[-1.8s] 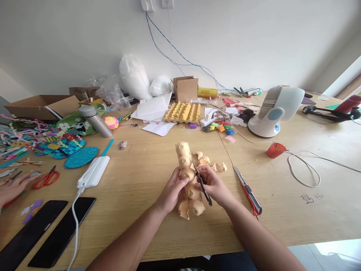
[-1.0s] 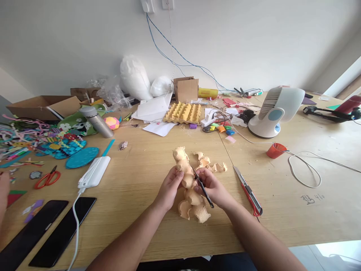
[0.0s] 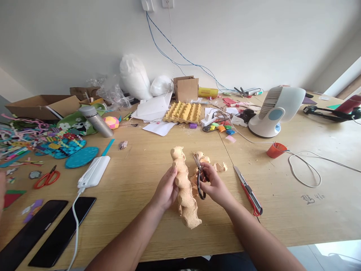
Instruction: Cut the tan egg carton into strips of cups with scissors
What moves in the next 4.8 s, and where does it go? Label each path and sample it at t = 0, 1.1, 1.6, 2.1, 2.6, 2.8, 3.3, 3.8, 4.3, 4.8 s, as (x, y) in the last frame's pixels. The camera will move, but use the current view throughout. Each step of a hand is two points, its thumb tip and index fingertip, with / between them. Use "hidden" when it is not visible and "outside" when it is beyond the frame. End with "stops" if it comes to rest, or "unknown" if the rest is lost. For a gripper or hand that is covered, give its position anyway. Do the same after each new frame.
tan egg carton strip: (184, 184) hidden (183, 186) (182, 183) (182, 184) (182, 185) (183, 186) (185, 188) (187, 190) (189, 192)
right hand: (195, 181)/(198, 167) (195, 186)/(193, 173) (195, 184)/(193, 172) (196, 184)/(191, 174) (197, 183)/(192, 176) (197, 184)/(192, 177) (193, 184)/(193, 179) (192, 184)/(194, 177) (194, 183)/(194, 175) (197, 182)/(195, 173)

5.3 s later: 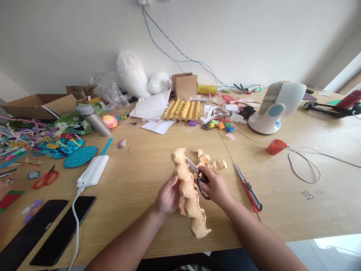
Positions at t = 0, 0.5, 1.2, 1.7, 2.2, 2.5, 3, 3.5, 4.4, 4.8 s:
black-handled scissors: (199, 177) (200, 175) (200, 172) (201, 171) (203, 170) (201, 171) (202, 170) (204, 170) (198, 175) (198, 175)
left hand: (178, 174)/(185, 172) (176, 173)/(185, 175) (178, 172)/(188, 179) (179, 175)/(190, 178) (179, 174)/(188, 176) (177, 171)/(184, 176) (177, 171)/(186, 177) (177, 171)/(186, 175) (180, 171)/(187, 173) (180, 174)/(190, 174)
right hand: (196, 180)/(194, 171) (195, 178)/(195, 171) (198, 175)/(199, 167) (201, 173)/(200, 164) (201, 172)/(202, 167) (199, 173)/(200, 166) (203, 172)/(202, 164) (201, 171)/(202, 167) (199, 178)/(196, 167) (200, 179)/(196, 168)

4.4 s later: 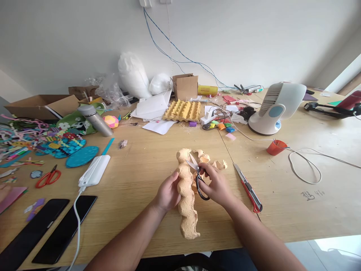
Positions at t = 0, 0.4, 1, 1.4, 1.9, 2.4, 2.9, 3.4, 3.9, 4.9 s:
tan egg carton strip: (186, 191) (189, 191) (187, 190) (188, 187) (189, 187) (188, 188) (188, 193) (187, 194) (182, 193) (177, 193)
black-handled scissors: (199, 175) (198, 175) (202, 171) (199, 175) (199, 176) (205, 174) (208, 172) (207, 173) (207, 173) (216, 165)
left hand: (180, 171)/(187, 173) (181, 174)/(190, 174) (180, 174)/(188, 173) (182, 173)/(189, 168) (183, 176)/(191, 168) (183, 175)/(191, 169) (185, 177)/(194, 172) (184, 177)/(194, 174) (181, 177)/(190, 172) (180, 170)/(187, 177)
right hand: (199, 178)/(197, 167) (200, 179)/(196, 168) (199, 176)/(198, 168) (198, 179)/(196, 170) (197, 180)/(195, 171) (198, 173)/(199, 169) (202, 169)/(200, 169) (201, 170)/(201, 168) (201, 172)/(200, 169) (209, 167)/(208, 160)

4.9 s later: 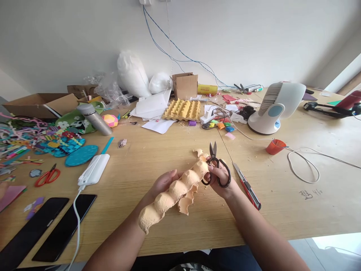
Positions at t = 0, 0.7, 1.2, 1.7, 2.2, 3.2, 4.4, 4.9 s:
tan egg carton strip: (176, 192) (186, 160) (182, 159) (181, 159) (173, 162) stops
black-handled scissors: (215, 164) (225, 162) (221, 162) (218, 164) (211, 170) (210, 170) (197, 174) (197, 173)
left hand: (179, 169)/(187, 176) (182, 172)/(183, 165) (176, 162)/(174, 164) (179, 166)/(178, 165) (186, 171)/(183, 162) (182, 167)/(182, 164) (174, 164)/(179, 163) (174, 164)/(177, 163)
right hand: (208, 166)/(208, 159) (218, 159)/(224, 157) (213, 163)/(216, 155) (208, 166)/(213, 157) (198, 175)/(203, 165) (197, 173)/(202, 164) (197, 177)/(197, 166) (198, 177)/(197, 167)

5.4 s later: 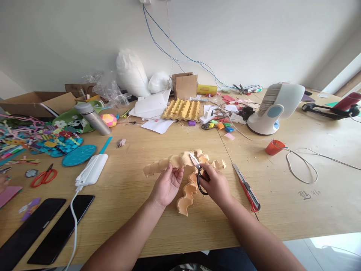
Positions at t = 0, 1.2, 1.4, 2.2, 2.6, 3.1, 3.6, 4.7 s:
left hand: (172, 163)/(175, 164) (167, 160)/(178, 160) (166, 160)/(177, 159) (169, 162)/(174, 158) (169, 162)/(174, 159) (167, 161)/(172, 158) (167, 159)/(173, 160) (164, 156)/(166, 158)
right hand: (200, 176)/(198, 168) (197, 177)/(197, 171) (197, 175)/(198, 171) (193, 182)/(193, 169) (196, 179)/(194, 169) (197, 175)/(196, 168) (197, 176)/(196, 166) (195, 180)/(193, 173)

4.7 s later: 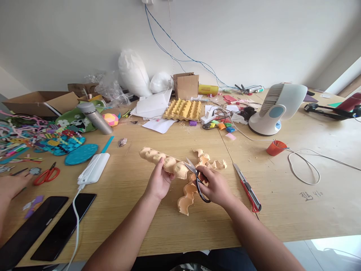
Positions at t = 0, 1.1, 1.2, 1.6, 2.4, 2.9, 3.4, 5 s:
tan egg carton strip: (164, 162) (167, 163) (167, 163) (167, 163) (166, 162) (166, 162) (167, 163) (184, 164)
left hand: (165, 156)/(167, 158) (169, 157)/(170, 160) (168, 157)/(171, 159) (167, 157)/(171, 160) (167, 157)/(169, 159) (168, 157)/(169, 160) (168, 157)/(170, 160) (177, 161)/(181, 164)
right hand: (196, 180)/(194, 173) (194, 181)/(196, 183) (194, 179)/(196, 181) (194, 177)/(197, 174) (191, 183)/(194, 175) (191, 183)/(194, 176) (193, 183)/(195, 178) (198, 176)/(197, 180)

